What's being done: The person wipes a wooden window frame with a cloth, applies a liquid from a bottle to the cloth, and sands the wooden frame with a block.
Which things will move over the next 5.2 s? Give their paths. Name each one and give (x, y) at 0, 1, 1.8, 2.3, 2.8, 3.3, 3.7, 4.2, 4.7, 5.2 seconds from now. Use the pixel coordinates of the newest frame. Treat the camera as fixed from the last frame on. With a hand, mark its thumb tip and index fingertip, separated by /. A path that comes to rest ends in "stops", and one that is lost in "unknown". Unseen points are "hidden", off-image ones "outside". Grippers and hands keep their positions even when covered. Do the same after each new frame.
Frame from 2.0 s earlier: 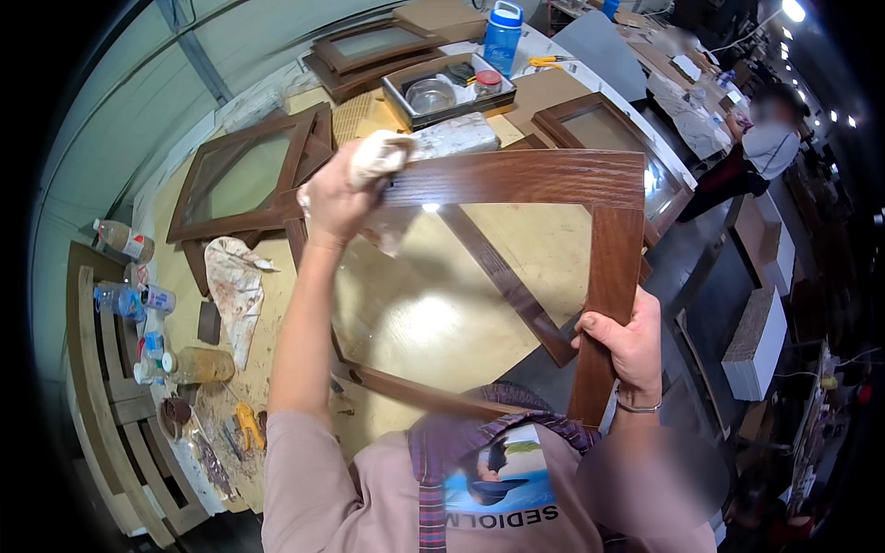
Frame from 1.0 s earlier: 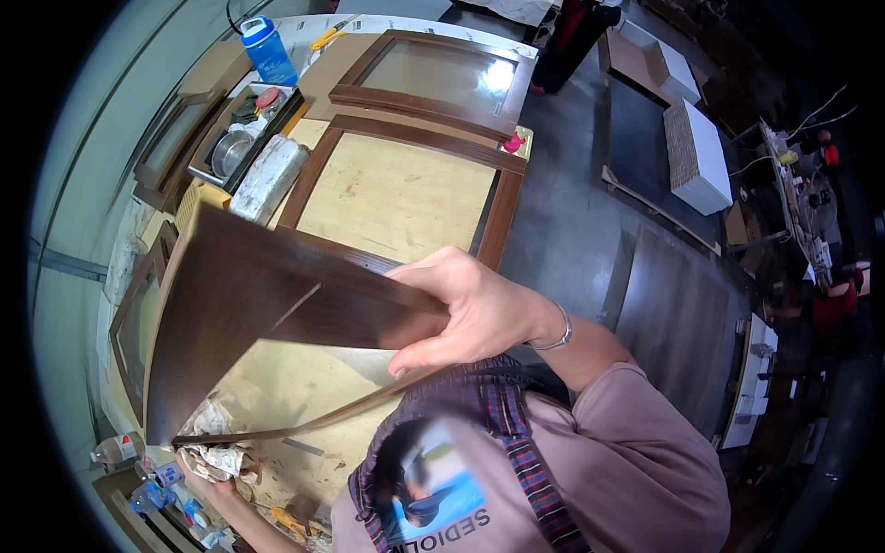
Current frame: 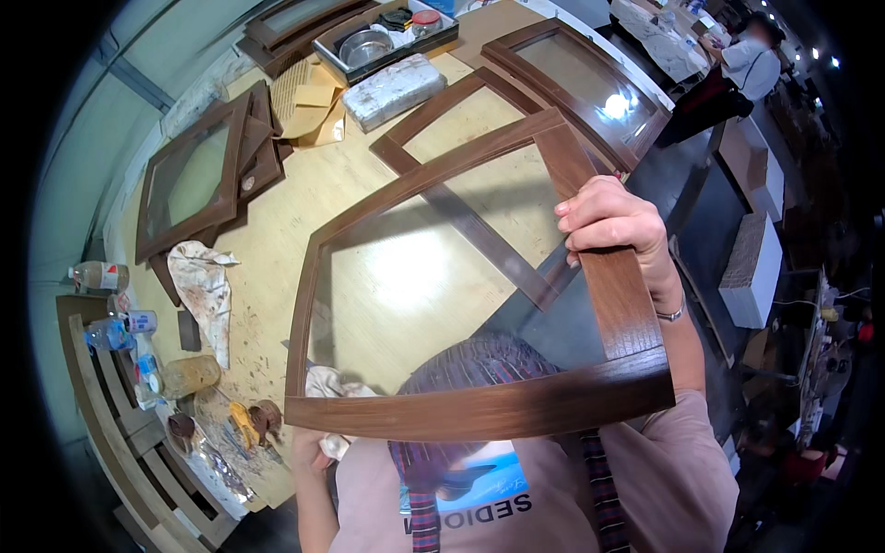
wooden window frame with glass pane: (456, 283) (433, 246) (442, 244) (447, 243) (440, 245) (422, 252) (428, 254) (445, 251) (445, 253) (451, 270)
stained white wiping cloth: (332, 401) (377, 366) (396, 342) (367, 330) (281, 298) (264, 306) stops
small grey sanding block: hidden hidden hidden hidden hidden (227, 422) (223, 434) (312, 357) (392, 361) (463, 389)
left hand: (301, 399)/(320, 385) (345, 334)/(361, 323) (399, 337)/(390, 334) (367, 337)/(350, 323) (292, 309)/(272, 299) (240, 452)/(237, 449) (227, 428)/(221, 430) (317, 352)/(313, 346) (405, 358)/(393, 353) (476, 388)/(461, 385)
right hand: (572, 263)/(576, 248) (586, 182)/(548, 179) (598, 176)/(560, 171) (592, 183)/(560, 174) (594, 189)/(560, 182) (592, 219)/(561, 222) (588, 225)/(561, 231) (596, 212)/(571, 227) (594, 217)/(573, 229) (584, 224)/(561, 237)

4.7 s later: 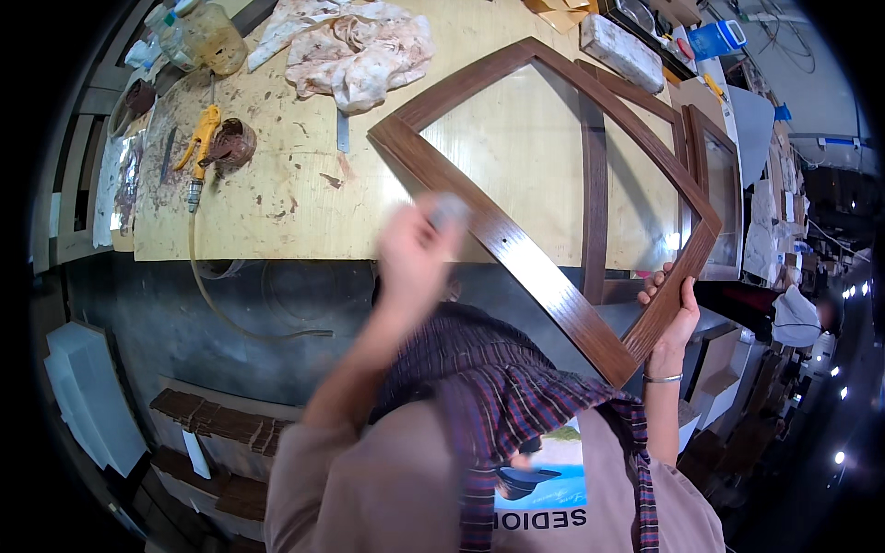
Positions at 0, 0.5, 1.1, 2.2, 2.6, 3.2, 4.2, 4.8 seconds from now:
wooden window frame with glass pane: (556, 182) (568, 197) (583, 201) (555, 181) (553, 177) (564, 183) (604, 214) (612, 210)
stained white wiping cloth: (359, 53) (359, 53) (359, 53) (359, 53) (359, 53) (578, 253) (552, 277) (610, 313)
small grey sanding block: (448, 212) (517, 302) (598, 415) (163, 141) hidden hidden hidden hidden
left hand: (458, 222)/(450, 207) (521, 314)/(514, 297) (590, 426)/(600, 401) (176, 137)/(161, 132) (232, 89)/(222, 69) (527, 271)/(550, 221) (536, 329)/(569, 326) (593, 378)/(616, 370)
right hand: (692, 275)/(669, 267) (693, 271)/(671, 263) (688, 254)/(662, 245) (688, 287)/(667, 279) (688, 288)/(666, 280) (698, 280)/(673, 270) (690, 251)/(666, 248) (688, 246)/(664, 243)

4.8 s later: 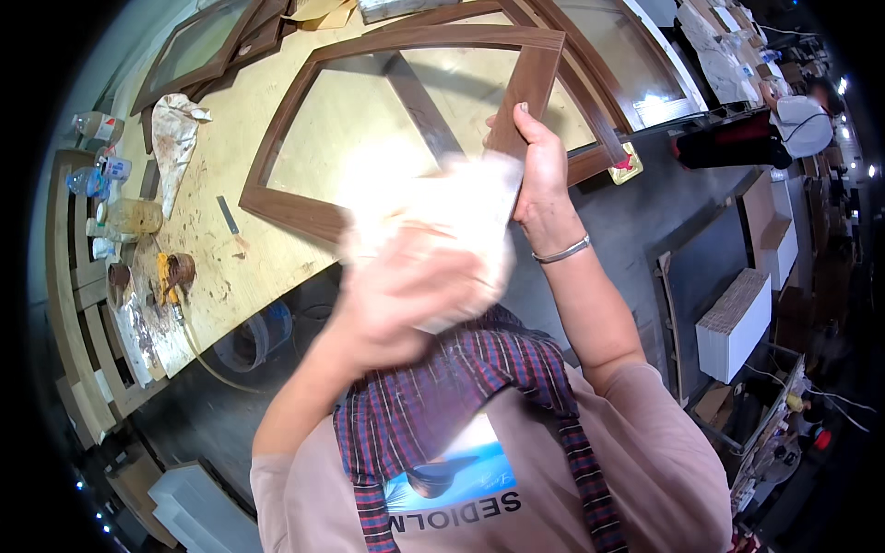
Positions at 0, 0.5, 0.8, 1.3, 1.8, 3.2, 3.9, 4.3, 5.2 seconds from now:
wooden window frame with glass pane: (401, 135) (393, 135) (377, 129) (381, 128) (369, 107) (401, 101) (400, 110) (399, 109) (386, 132)
stained white wiping cloth: (436, 228) (269, 160) (233, 183) stops
small grey sanding block: hidden hidden hidden (148, 302) (371, 219) (457, 195) (448, 290) (407, 218) (209, 307)
left hand: (432, 303)/(457, 284) (274, 195)/(268, 168) (152, 294)/(150, 288) (149, 299)/(139, 296) (342, 235)/(352, 174) (429, 232)/(474, 192) (427, 297)/(459, 260) (383, 201)/(409, 174) (207, 319)/(201, 297)
right hand: (522, 103)/(493, 120) (520, 92)/(496, 109) (532, 77)/(503, 93) (550, 76)/(519, 93) (511, 60)/(479, 81) (509, 63)/(481, 82) (527, 74)/(486, 81) (534, 78)/(490, 88) (546, 119)/(505, 133)

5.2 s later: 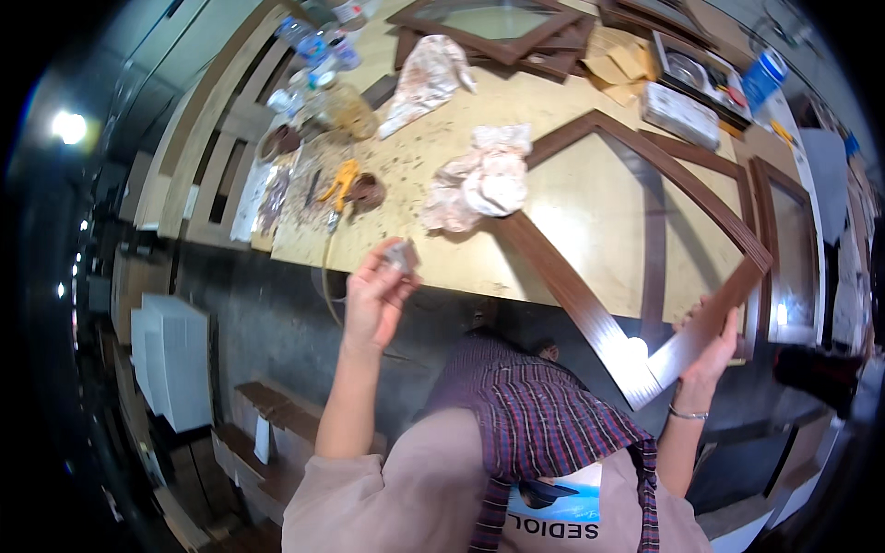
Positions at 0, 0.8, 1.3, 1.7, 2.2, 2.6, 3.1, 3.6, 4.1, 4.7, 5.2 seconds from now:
wooden window frame with glass pane: (629, 235) (626, 229) (627, 236) (608, 238) (581, 225) (606, 252) (621, 267) (623, 261) (619, 259) stops
small grey sanding block: (401, 257) (272, 205) (274, 204) (265, 200) (379, 216) (548, 376) (543, 404) (538, 413) (560, 396) (566, 399) (562, 389)
left hand: (395, 266)/(397, 242) (272, 208)/(267, 201) (272, 207)/(269, 199) (267, 194)/(273, 191) (352, 215)/(390, 190) (529, 376)/(570, 357) (526, 397)/(571, 393) (520, 404)/(563, 399) (531, 400)/(574, 389) (547, 399)/(581, 390) (547, 391)/(575, 373)
right hand: (735, 307)/(706, 298) (717, 345)/(692, 333) (713, 351)/(688, 339) (717, 341)/(689, 337) (707, 270)/(693, 268) (689, 275)/(681, 272) (682, 284)/(671, 278) (685, 281)/(674, 275) (685, 283)/(675, 281) (689, 284)/(675, 283) (693, 287)/(679, 288)

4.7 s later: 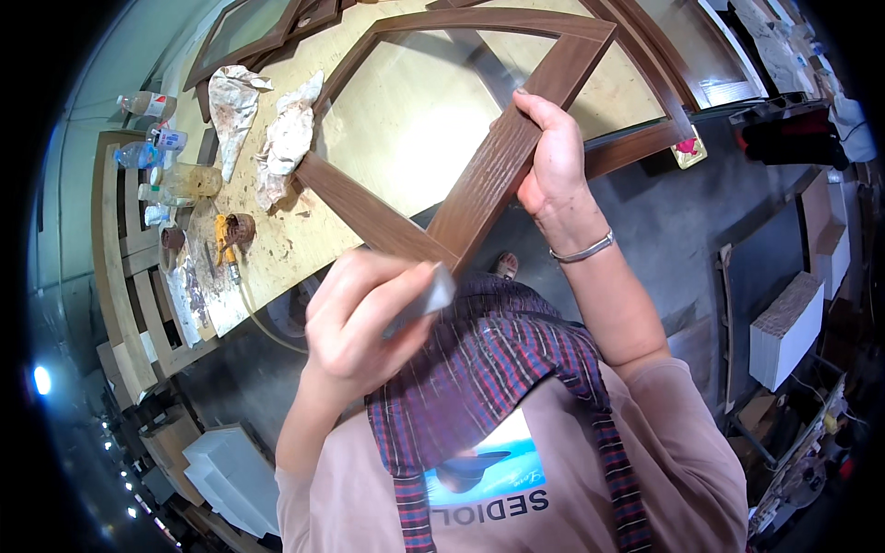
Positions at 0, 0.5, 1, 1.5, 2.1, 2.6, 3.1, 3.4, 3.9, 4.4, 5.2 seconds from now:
wooden window frame with glass pane: (422, 122) (432, 119) (441, 113) (448, 102) (470, 92) (467, 94) (437, 108) (394, 105) (407, 110) (412, 110) (418, 102)
small grey sanding block: (430, 292) (435, 283) (247, 282) (195, 304) (190, 293) (198, 304) (199, 256) (302, 229) (414, 235) (395, 272) (216, 303)
left hand: (420, 304)/(427, 274) (428, 294)/(431, 259) (253, 291)/(248, 272) (205, 303)/(197, 303) (199, 297)/(193, 293) (205, 304)/(202, 304) (202, 268)/(213, 249) (313, 250)/(305, 212) (407, 256)/(408, 221) (395, 289)/(394, 256) (219, 297)/(213, 296)
right hand: (525, 89)/(509, 100) (543, 92)/(529, 103) (565, 121)/(549, 135) (560, 129)/(545, 145) (572, 133)/(561, 147) (571, 131)/(559, 146) (545, 119)/(530, 128) (499, 95)/(490, 102) (480, 100)/(475, 100) (484, 102)/(479, 101) (533, 108)/(525, 114)

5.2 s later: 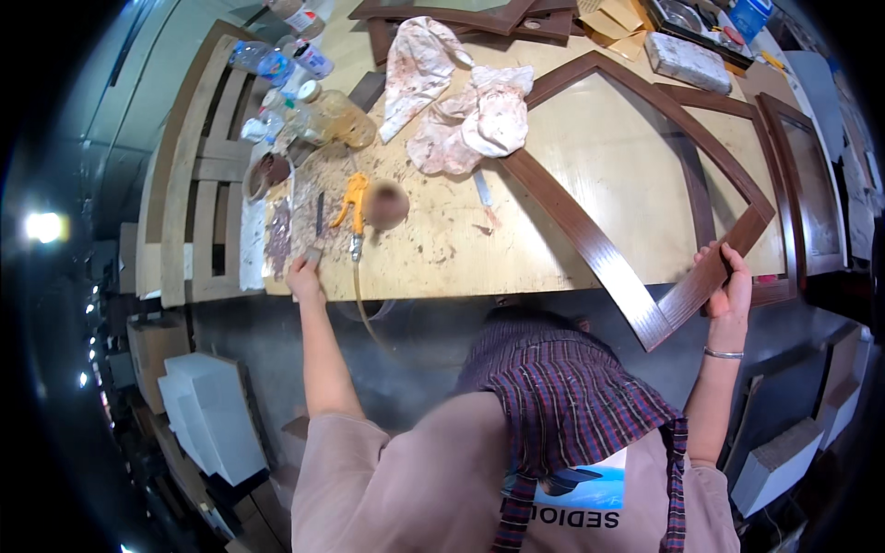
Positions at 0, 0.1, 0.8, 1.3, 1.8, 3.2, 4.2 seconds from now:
wooden window frame with glass pane: (636, 180) (644, 183) (642, 186) (658, 174) (673, 171) (637, 194) (626, 183)
stained white wiping cloth: (473, 122) (473, 122) (511, 130) (660, 277) (667, 257) (611, 339) (506, 215)
left hand: (314, 250)/(305, 244) (319, 227)/(310, 221) (501, 127)/(502, 120) (649, 344)/(672, 340) (640, 314)/(675, 285) (616, 341)/(628, 333) (525, 212)/(518, 210)
right hand: (726, 245)/(717, 246) (730, 251)/(721, 251) (725, 240)/(720, 242) (722, 219)/(717, 214) (716, 217)/(716, 215) (706, 231)/(700, 229) (711, 234)/(700, 242)

